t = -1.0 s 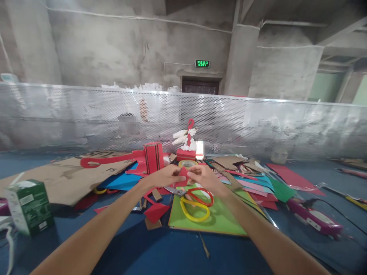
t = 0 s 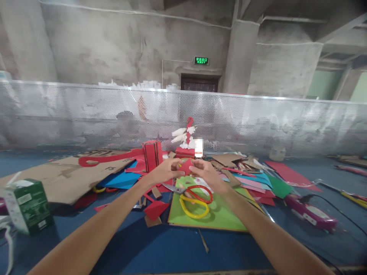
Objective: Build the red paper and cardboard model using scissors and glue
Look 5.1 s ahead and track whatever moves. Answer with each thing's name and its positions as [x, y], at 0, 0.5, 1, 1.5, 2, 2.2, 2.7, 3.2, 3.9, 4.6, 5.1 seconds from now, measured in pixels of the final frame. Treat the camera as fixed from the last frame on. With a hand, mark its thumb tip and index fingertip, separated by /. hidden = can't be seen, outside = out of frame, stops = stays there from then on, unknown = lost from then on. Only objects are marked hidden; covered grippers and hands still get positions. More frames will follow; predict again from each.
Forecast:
small red paper piece: [186, 166] [189, 163] [189, 163] [183, 159] [170, 179] stops
left hand: [186, 175]/[184, 169] [184, 166]/[189, 160] [184, 165]/[188, 159] [182, 161]/[180, 165] [170, 178]/[167, 175] [176, 159]/[177, 162] [182, 163]/[183, 158] [185, 167]/[183, 166] [186, 166]/[187, 165] [184, 163]/[183, 167] [164, 155]/[165, 160]
right hand: [188, 167]/[188, 166] [191, 163]/[191, 161] [191, 164]/[191, 161] [190, 165]/[189, 162] [192, 170]/[192, 171] [193, 169]/[192, 173] [190, 166]/[189, 164] [187, 170]/[187, 171] [188, 165]/[188, 165] [187, 168]/[188, 169] [192, 167]/[190, 161]

